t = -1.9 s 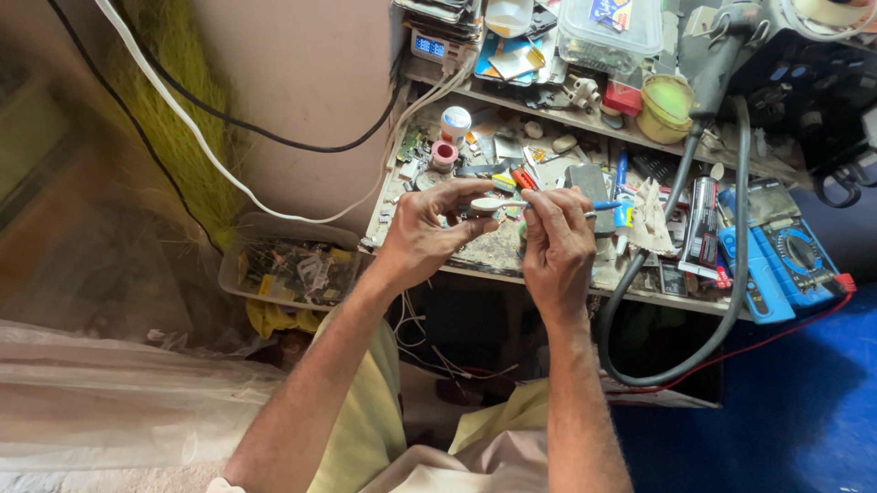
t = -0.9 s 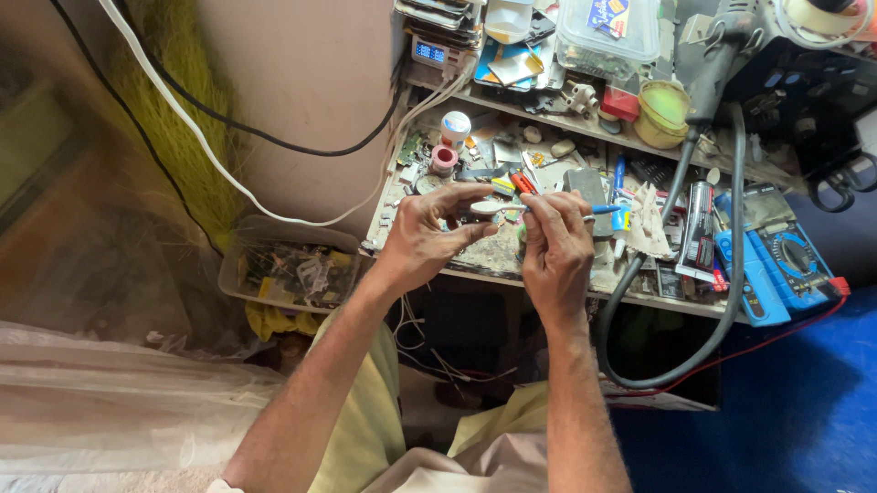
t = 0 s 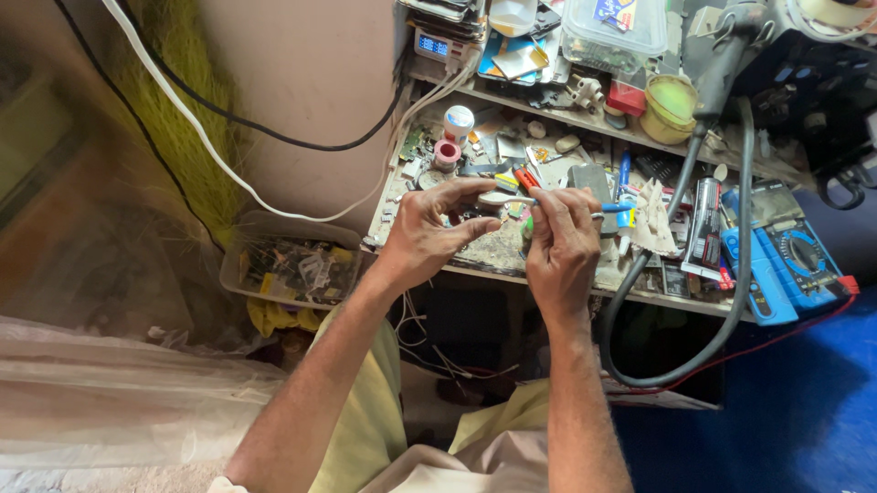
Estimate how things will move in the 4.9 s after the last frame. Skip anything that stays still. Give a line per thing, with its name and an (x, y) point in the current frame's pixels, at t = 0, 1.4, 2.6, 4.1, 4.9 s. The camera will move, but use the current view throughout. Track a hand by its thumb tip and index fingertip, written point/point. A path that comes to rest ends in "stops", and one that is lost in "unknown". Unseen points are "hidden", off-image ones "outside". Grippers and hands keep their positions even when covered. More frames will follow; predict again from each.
left hand: (499, 226)/(494, 182) (499, 225)/(494, 182) (499, 227)/(493, 183) (494, 224)/(493, 183) (507, 224)/(502, 160)

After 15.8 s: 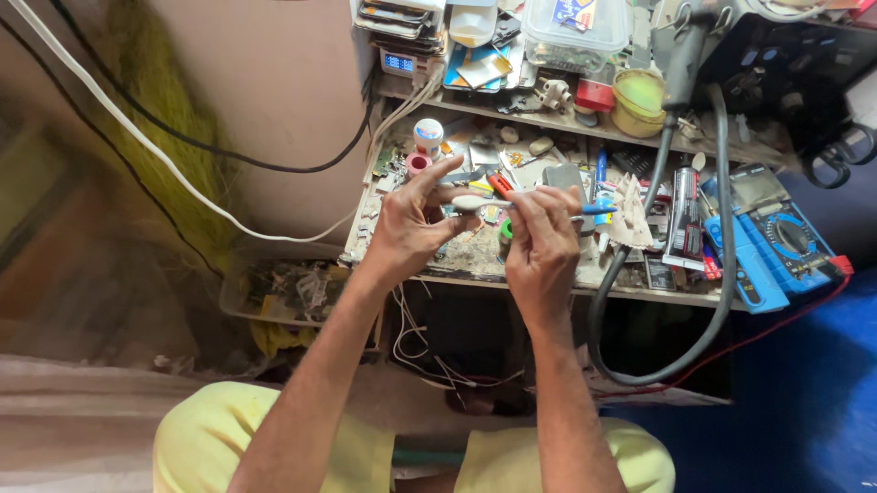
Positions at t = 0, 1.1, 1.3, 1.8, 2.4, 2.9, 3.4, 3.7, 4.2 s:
blue and white toothbrush: (532, 205) (541, 209) (533, 211) (550, 210) (544, 208) (532, 210) (542, 208) stops
right hand: (512, 210)/(510, 195) (525, 212)/(522, 199) (513, 214)/(510, 201) (534, 208)/(531, 194) (525, 207)/(524, 196) (514, 211)/(512, 199) (527, 206)/(524, 196) (524, 214)/(519, 199) (521, 215)/(517, 200)

